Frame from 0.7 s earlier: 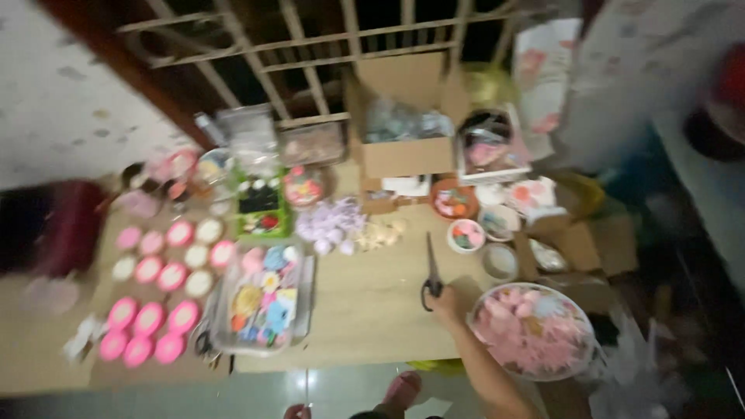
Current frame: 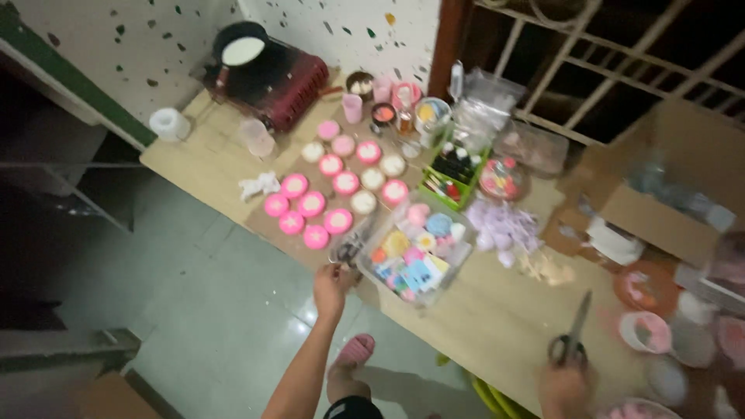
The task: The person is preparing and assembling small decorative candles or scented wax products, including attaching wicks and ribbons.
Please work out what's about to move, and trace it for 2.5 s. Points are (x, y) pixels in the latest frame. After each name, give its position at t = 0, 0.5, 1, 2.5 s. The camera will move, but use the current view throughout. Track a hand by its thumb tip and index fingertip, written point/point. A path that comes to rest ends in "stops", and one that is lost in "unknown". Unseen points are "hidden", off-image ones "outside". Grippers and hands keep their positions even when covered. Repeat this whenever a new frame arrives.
large black-handled scissors: (573, 338) (479, 242) stops
silver metal scissors: (348, 244) (348, 244) (356, 220) (366, 291)
left hand: (343, 266)/(339, 260) (334, 235)/(337, 228) (326, 226)/(330, 227) (325, 309)/(331, 302)
right hand: (555, 354)/(561, 364) (358, 257)/(362, 250) (345, 225)/(353, 224) (360, 304)/(363, 297)

